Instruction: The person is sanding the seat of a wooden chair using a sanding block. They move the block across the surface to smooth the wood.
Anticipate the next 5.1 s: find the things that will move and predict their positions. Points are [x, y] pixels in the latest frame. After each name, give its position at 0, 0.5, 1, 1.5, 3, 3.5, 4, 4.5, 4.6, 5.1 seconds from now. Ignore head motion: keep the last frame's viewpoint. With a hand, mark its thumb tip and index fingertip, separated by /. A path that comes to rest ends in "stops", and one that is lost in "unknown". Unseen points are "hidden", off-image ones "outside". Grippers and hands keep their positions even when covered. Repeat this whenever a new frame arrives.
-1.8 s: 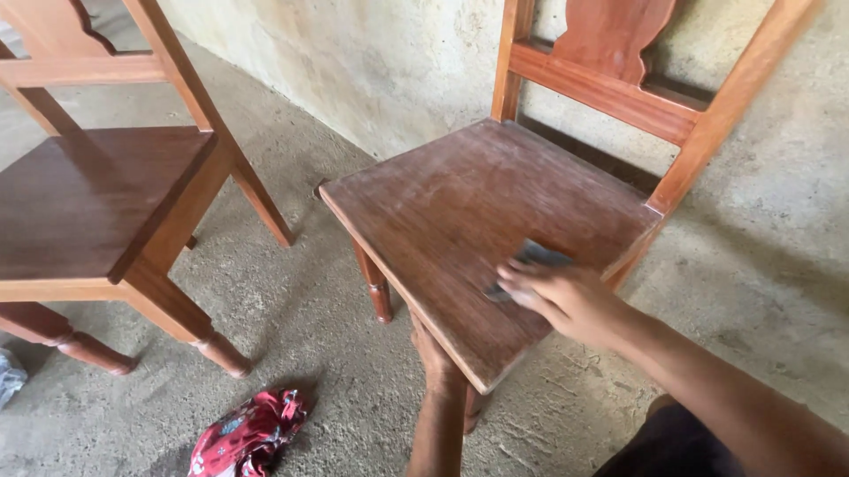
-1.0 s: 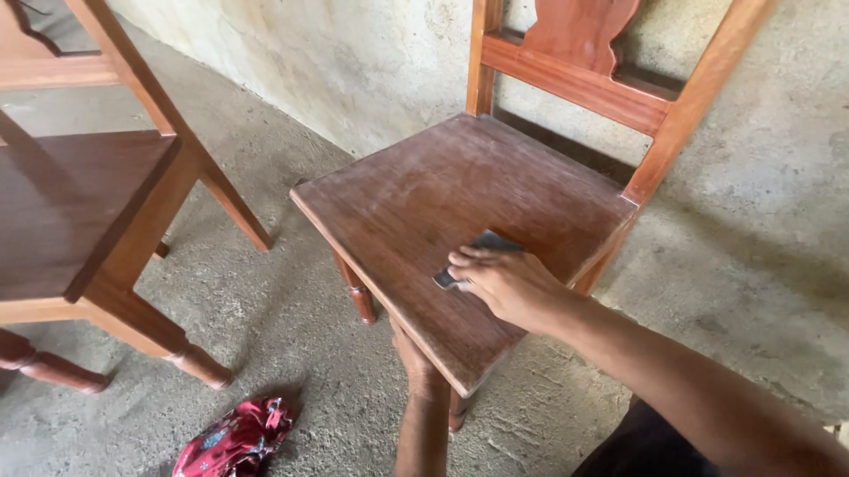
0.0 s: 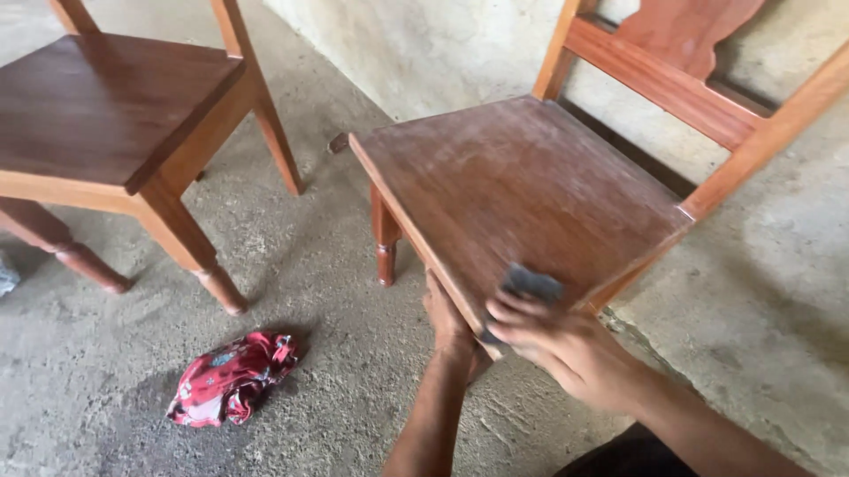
dark gray sanding block: [521, 302] [514, 318] [496, 335] [473, 293] [412, 214] [426, 233] [459, 278] [470, 292] [497, 343] [493, 337]
right hand: [521, 346]/[496, 331] [513, 359]/[493, 346] [501, 363]/[482, 368] [481, 336]/[461, 333] [413, 238]/[400, 248] [435, 261]/[418, 260] [476, 307]/[473, 312] [489, 326]/[463, 328] [505, 381]/[483, 378] [507, 372]/[480, 367]

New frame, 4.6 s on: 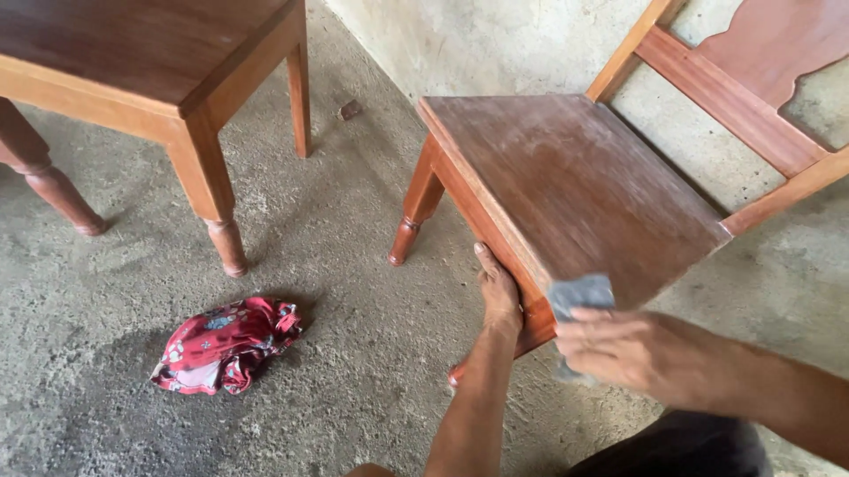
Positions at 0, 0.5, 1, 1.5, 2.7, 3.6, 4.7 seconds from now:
dark gray sanding block: [581, 326] [577, 320] [524, 232] [501, 205] [493, 203] [469, 182] [442, 123]
right hand: [586, 363]/[566, 358] [590, 355]/[563, 348] [538, 248]/[507, 258] [510, 229]/[487, 239] [470, 183]/[486, 186] [472, 187]/[481, 168] [429, 102]/[440, 106]

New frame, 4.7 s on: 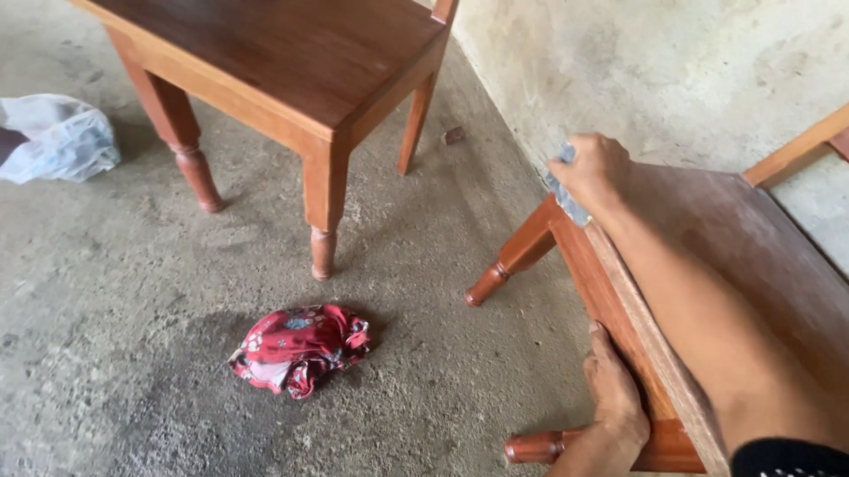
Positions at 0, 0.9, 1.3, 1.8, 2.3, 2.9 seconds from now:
dark gray sanding block: [566, 187] [562, 184] [558, 182] outside [789, 450] [751, 375]
left hand: [591, 326]/[613, 344] [589, 323]/[607, 341] [587, 322]/[609, 342] [592, 333]/[613, 338] [608, 338]/[637, 344] [628, 326]/[620, 334]
right hand: [557, 162]/[569, 169] [547, 159]/[561, 168] [547, 162]/[562, 166] outside/[740, 472] outside/[740, 437] [738, 411]/[709, 381]

